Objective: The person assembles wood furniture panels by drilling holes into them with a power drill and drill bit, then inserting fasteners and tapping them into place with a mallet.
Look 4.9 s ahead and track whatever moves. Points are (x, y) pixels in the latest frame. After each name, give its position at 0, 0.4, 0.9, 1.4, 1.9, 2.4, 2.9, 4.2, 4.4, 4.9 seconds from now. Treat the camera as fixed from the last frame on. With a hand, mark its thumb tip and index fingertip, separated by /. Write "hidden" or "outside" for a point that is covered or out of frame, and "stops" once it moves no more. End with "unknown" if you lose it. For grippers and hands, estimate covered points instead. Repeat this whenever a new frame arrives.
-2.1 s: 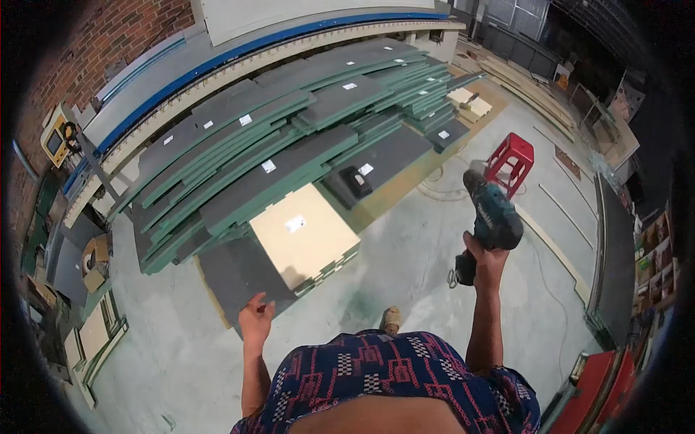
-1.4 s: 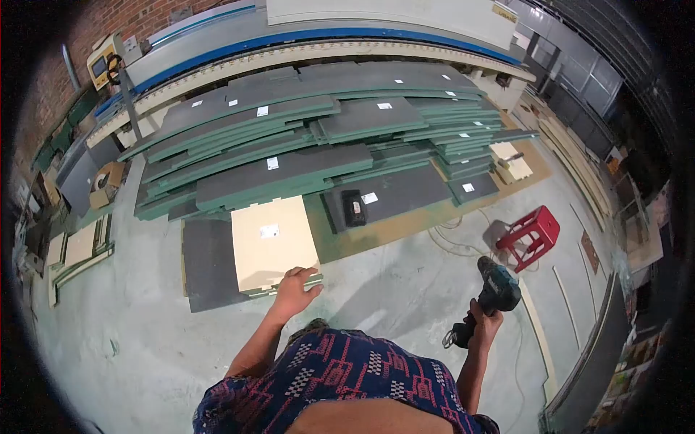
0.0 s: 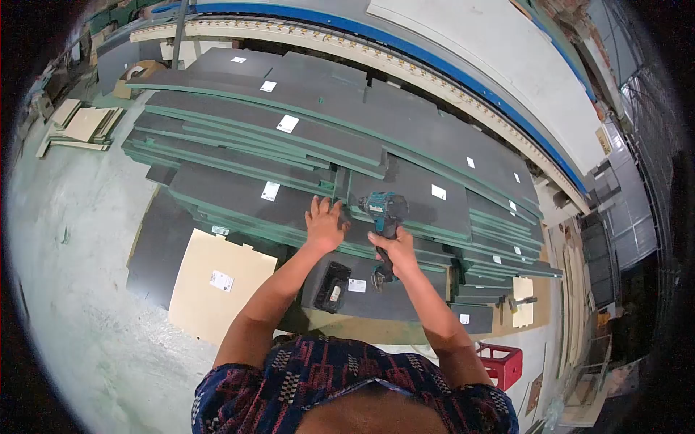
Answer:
teal Makita cordless drill: (386, 222) (383, 217) (424, 225) (423, 229) (424, 231) (465, 241) (466, 245) (484, 238) (482, 239) (481, 215)
left hand: (345, 226)/(337, 203) (351, 216)/(347, 197) (354, 212)/(348, 196) stops
right hand: (371, 234)/(380, 231) (371, 227)/(378, 223) (409, 235)/(416, 233) (410, 239)/(415, 236) (410, 239)/(414, 237) (454, 244)/(456, 244) (457, 249)/(460, 249) (476, 238)/(479, 243) (474, 239)/(477, 244) (474, 214)/(477, 219)

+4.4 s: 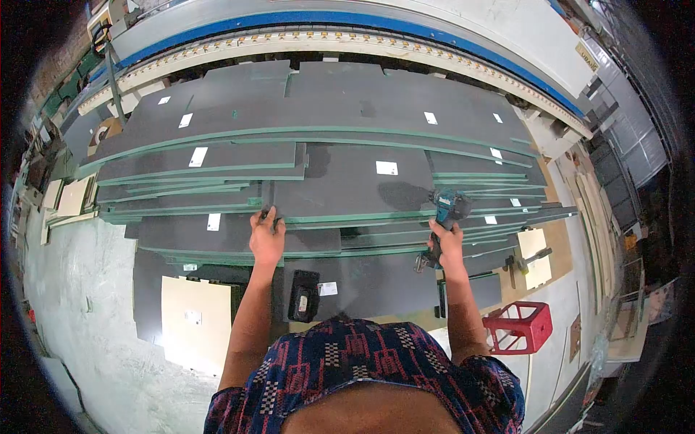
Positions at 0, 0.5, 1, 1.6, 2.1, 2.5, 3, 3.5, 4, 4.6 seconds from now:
teal Makita cordless drill: (444, 217) (438, 186) (413, 164) (412, 164) (412, 165) (399, 163) (366, 158) (363, 157) (330, 158) (330, 160)
right hand: (433, 219)/(439, 224) (428, 188)/(434, 193) (404, 164)/(411, 168) (401, 166)/(408, 168) (399, 168)/(406, 169) (387, 166)/(394, 169) (354, 163)/(361, 164) (351, 162)/(361, 164) (319, 163)/(327, 165) (318, 163)/(328, 165)

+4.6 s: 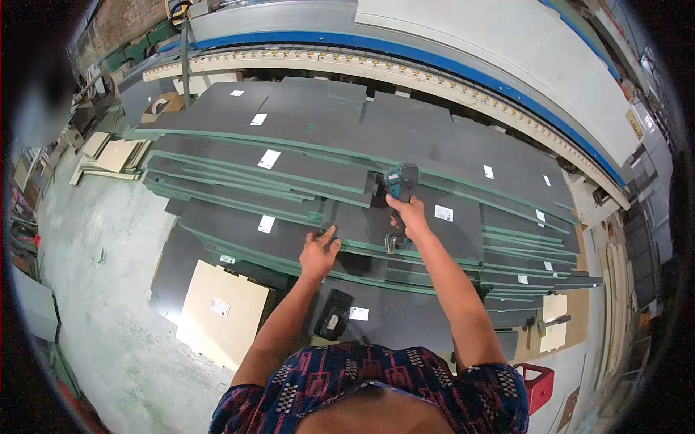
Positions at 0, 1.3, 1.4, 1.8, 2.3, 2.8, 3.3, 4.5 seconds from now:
left hand: (338, 244)/(332, 229) (338, 243)/(332, 228) (339, 243)/(333, 228) (338, 243)/(332, 228) (339, 243)/(333, 229) (337, 246)/(330, 228) (365, 207)/(349, 162) (370, 208)/(353, 164)

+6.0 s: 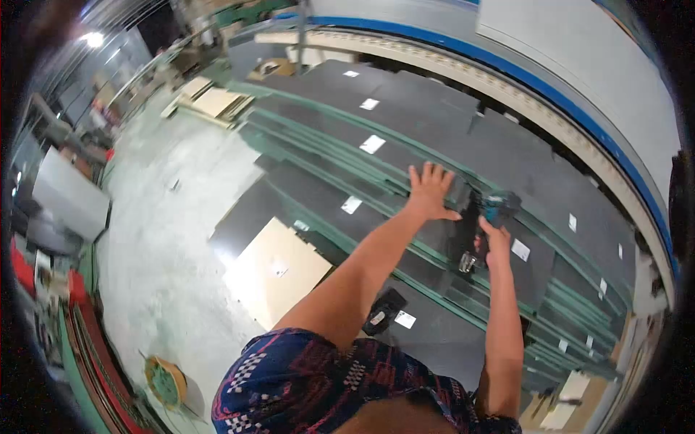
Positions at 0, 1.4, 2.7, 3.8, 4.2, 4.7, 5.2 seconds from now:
teal Makita cordless drill: (489, 219) (473, 339) (427, 302) (388, 275) (359, 251) (361, 249) (379, 237)
left hand: (456, 218)/(448, 171) (459, 215)/(450, 171) (327, 284)/(324, 255) (315, 278)/(320, 255) stops
right hand: (481, 218)/(487, 221) (458, 343)/(462, 344) (412, 309)/(418, 311) (375, 281)/(385, 281) (347, 259)/(357, 260) (349, 259)/(357, 259) (363, 239)/(379, 239)

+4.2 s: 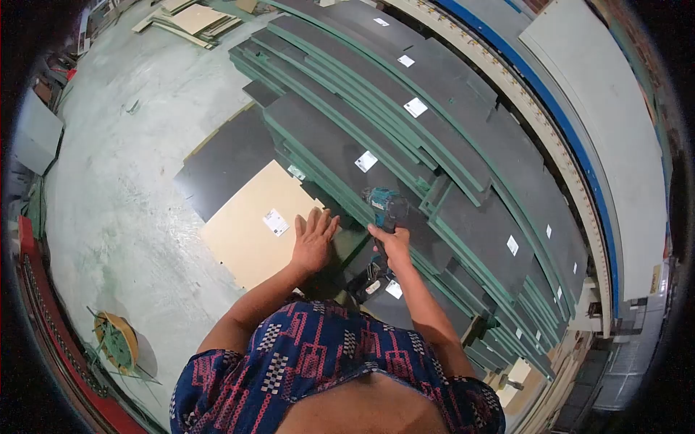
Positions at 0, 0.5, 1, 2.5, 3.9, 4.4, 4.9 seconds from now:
teal Makita cordless drill: (383, 220) (383, 218) (400, 206) (371, 172) (357, 201) (366, 340) (331, 389)
left hand: (326, 244)/(335, 216) (327, 244)/(335, 217) (326, 243)/(335, 216) (325, 242)/(333, 216) (275, 211)/(256, 184) (274, 212)/(258, 186) (263, 210)/(255, 185)
right hand: (371, 227)/(378, 230) (369, 226)/(375, 227) (386, 207)/(396, 208) (359, 173)/(367, 177) (344, 208)/(351, 210) (350, 342)/(356, 343) (315, 386)/(322, 385)

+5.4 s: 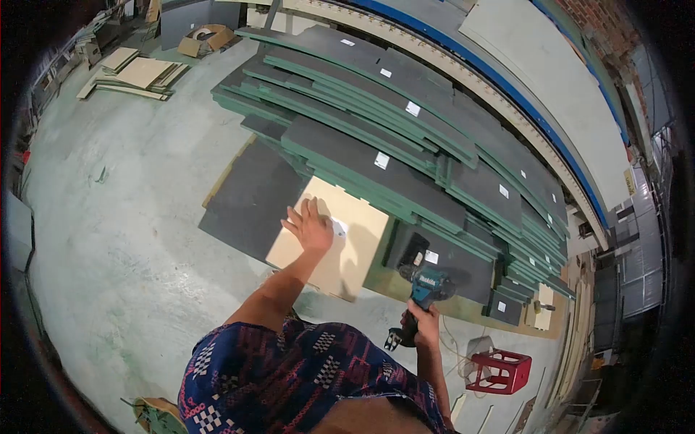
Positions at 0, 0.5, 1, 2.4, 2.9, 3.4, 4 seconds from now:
teal Makita cordless drill: (425, 296) (350, 165) (329, 152) (295, 134) (305, 123) (316, 127) (342, 143)
left hand: (325, 220)/(313, 199) (299, 202)/(300, 197) (270, 196)/(275, 200) (298, 129)/(292, 142) (309, 118)/(307, 129) (307, 123)/(306, 130) (295, 146)/(295, 146)
right hand: (409, 303)/(412, 303) (339, 171)/(346, 174) (320, 156)/(325, 158) (291, 152)/(295, 147) (303, 138)/(305, 133) (305, 138)/(312, 135) (327, 150)/(338, 152)

